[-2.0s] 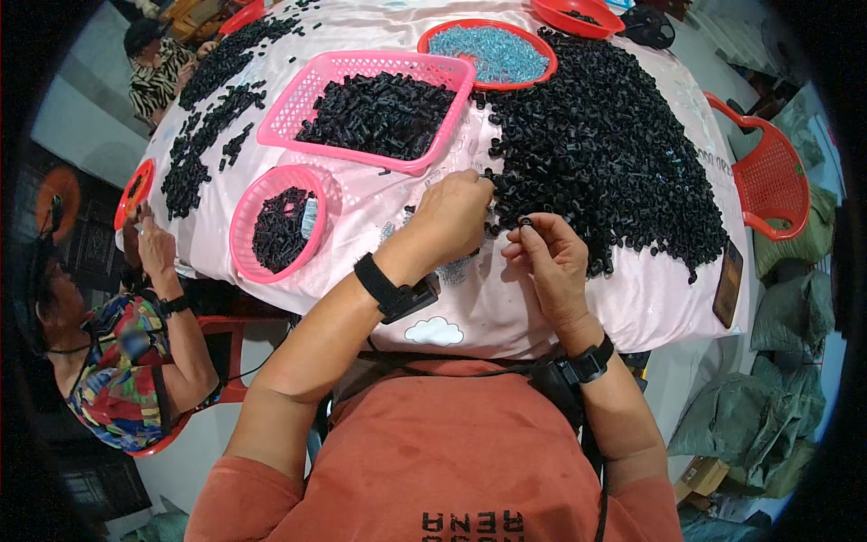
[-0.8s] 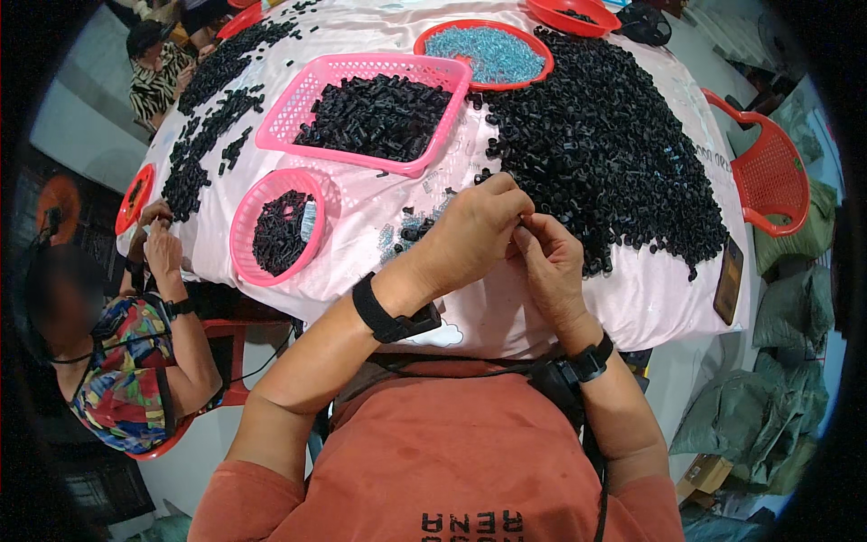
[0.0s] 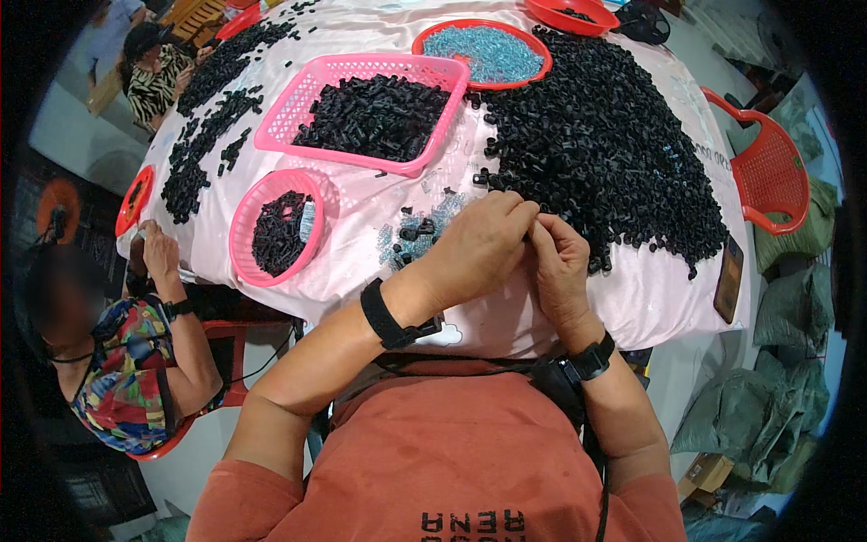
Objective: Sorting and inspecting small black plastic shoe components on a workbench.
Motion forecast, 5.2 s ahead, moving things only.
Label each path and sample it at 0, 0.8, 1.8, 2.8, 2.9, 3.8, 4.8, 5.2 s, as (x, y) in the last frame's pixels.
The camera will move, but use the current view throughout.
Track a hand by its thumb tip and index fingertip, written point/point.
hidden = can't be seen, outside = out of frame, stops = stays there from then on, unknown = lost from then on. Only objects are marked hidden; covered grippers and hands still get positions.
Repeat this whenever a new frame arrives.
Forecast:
left hand: (517, 244)/(534, 213) (521, 244)/(531, 216) (433, 117)/(429, 82) (488, 203)/(489, 194) (491, 200)/(492, 190) (517, 206)/(517, 197) (534, 269)/(539, 257) (542, 253)/(544, 242)
right hand: (532, 223)/(521, 222) (533, 225)/(519, 225) (558, 211)/(543, 200) (546, 222)/(543, 186) (545, 224)/(543, 189) (556, 218)/(558, 187) (601, 238)/(585, 182) (593, 235)/(580, 184)

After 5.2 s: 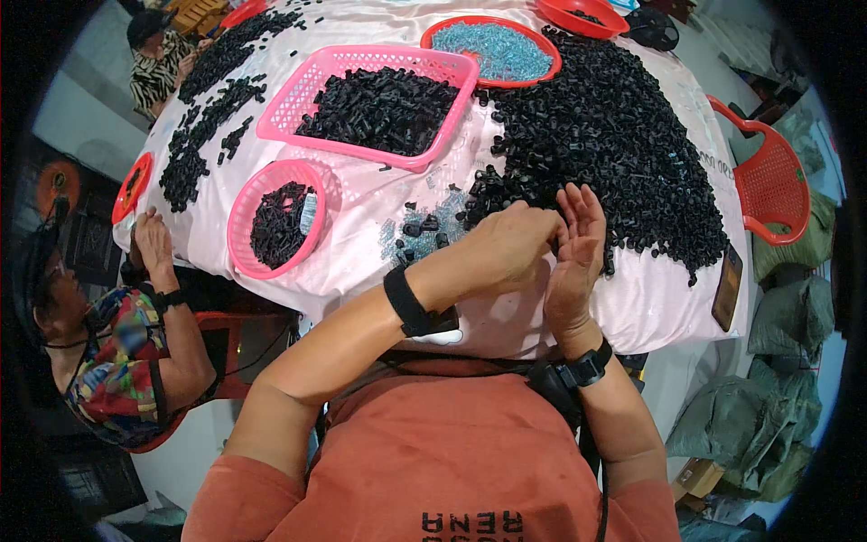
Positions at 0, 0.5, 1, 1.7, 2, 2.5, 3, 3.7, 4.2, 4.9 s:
small black plastic component: hidden hidden (522, 211) (527, 215) (543, 214) (547, 213) (543, 214) stops
left hand: (545, 254)/(547, 243) (504, 191)/(501, 183) (511, 212)/(517, 200) (520, 215)/(518, 209) (463, 188)/(468, 181) (469, 185)/(477, 178) (482, 176)/(495, 172) (479, 185)/(485, 179) (486, 184)/(491, 177) (478, 242)/(475, 235)
right hand: (598, 238)/(585, 186) (565, 243)/(555, 182) (526, 229)/(528, 207) (526, 226)/(522, 214) (539, 220)/(532, 210) (545, 218)/(537, 211) (542, 220)/(536, 212) stops

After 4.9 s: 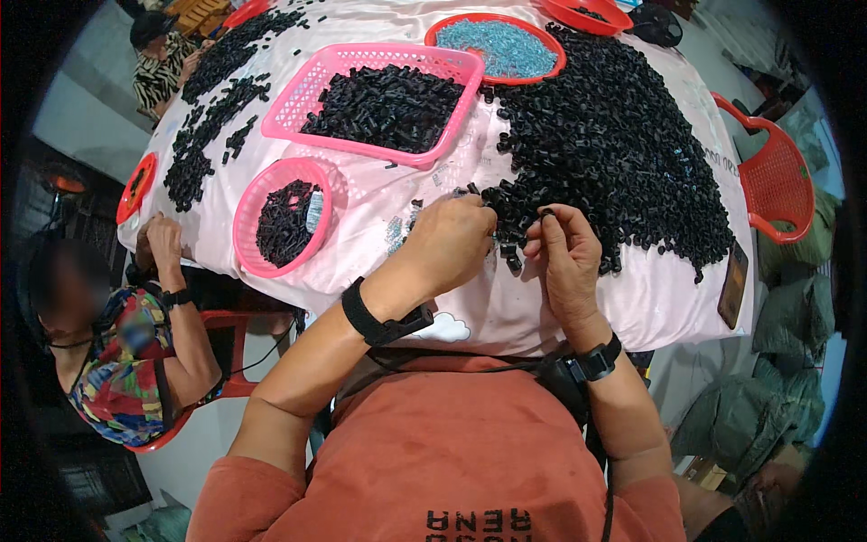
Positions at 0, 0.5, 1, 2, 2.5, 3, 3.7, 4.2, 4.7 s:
small black plastic component: (546, 211) (545, 212) (544, 212) (541, 213) (540, 213) (520, 224) (524, 220) (531, 220) (534, 216)
left hand: (486, 239)/(483, 232) (488, 247)/(478, 246) (477, 229)/(476, 228) (490, 241)/(491, 233) (496, 238)/(496, 232) (509, 227)/(505, 224) (514, 213)/(516, 207) (526, 214)/(527, 211) (529, 216)/(532, 211)

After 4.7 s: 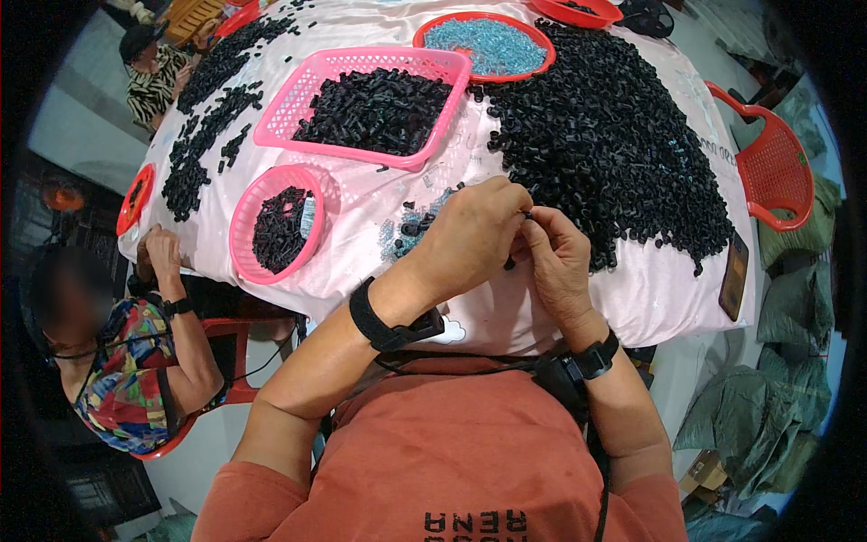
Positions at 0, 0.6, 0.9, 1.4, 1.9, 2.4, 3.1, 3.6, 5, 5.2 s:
left hand: (519, 214)/(523, 208) (505, 207)/(520, 196) (509, 202)/(530, 182) (522, 216)/(542, 178) (530, 207)/(541, 177) (522, 208)/(538, 183) (521, 240)/(539, 198) (528, 241)/(545, 210) (489, 210)/(500, 200) (486, 205)/(497, 198)
right hand: (526, 221)/(515, 215) (523, 222)/(515, 215) (520, 224)/(513, 218) (521, 223)/(515, 217) (525, 221)/(520, 216) (529, 220)/(519, 212) (536, 217)/(521, 219) (536, 223)/(521, 232) (552, 210)/(540, 197) (548, 210)/(538, 198)

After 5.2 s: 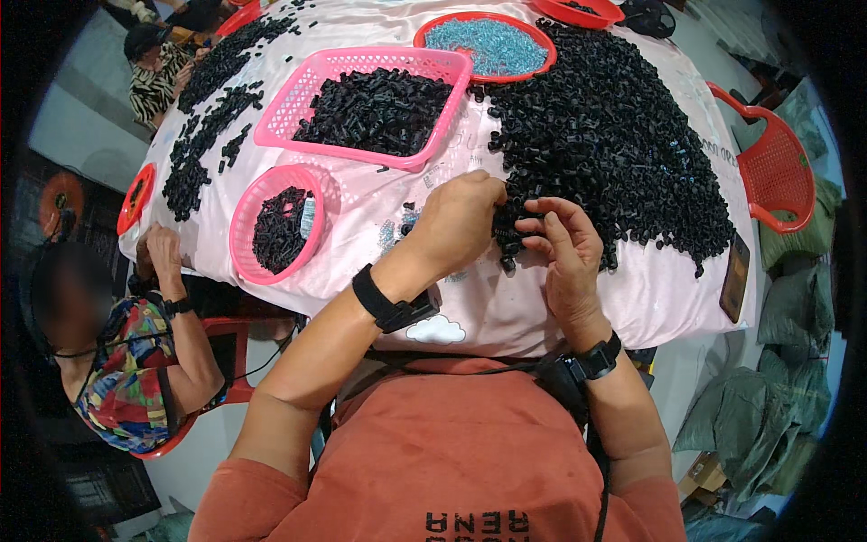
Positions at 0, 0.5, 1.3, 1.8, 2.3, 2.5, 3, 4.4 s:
left hand: (486, 206)/(497, 199) (514, 219)/(520, 212) (495, 238)/(498, 233) (492, 237)/(497, 228) (496, 220)/(494, 214) (497, 218)/(489, 214) (512, 204)/(506, 205) (512, 211)/(517, 200)
right hand: (548, 211)/(538, 199) (521, 228)/(518, 211) (532, 220)/(528, 205) (533, 218)/(528, 207) (532, 218)/(527, 208) (532, 218)/(527, 208) stops

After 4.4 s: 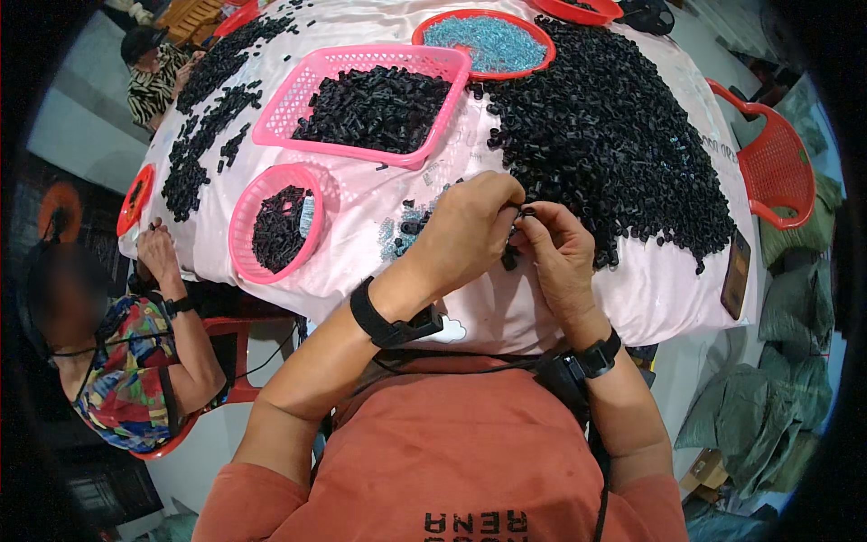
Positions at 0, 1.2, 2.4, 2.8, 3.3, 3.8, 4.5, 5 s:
left hand: (511, 207)/(516, 197) (524, 233)/(542, 199) (511, 214)/(513, 205) (485, 215)/(490, 206) (490, 235)/(488, 237) (490, 231)/(491, 227) (487, 244)/(492, 239) (510, 199)/(513, 190)

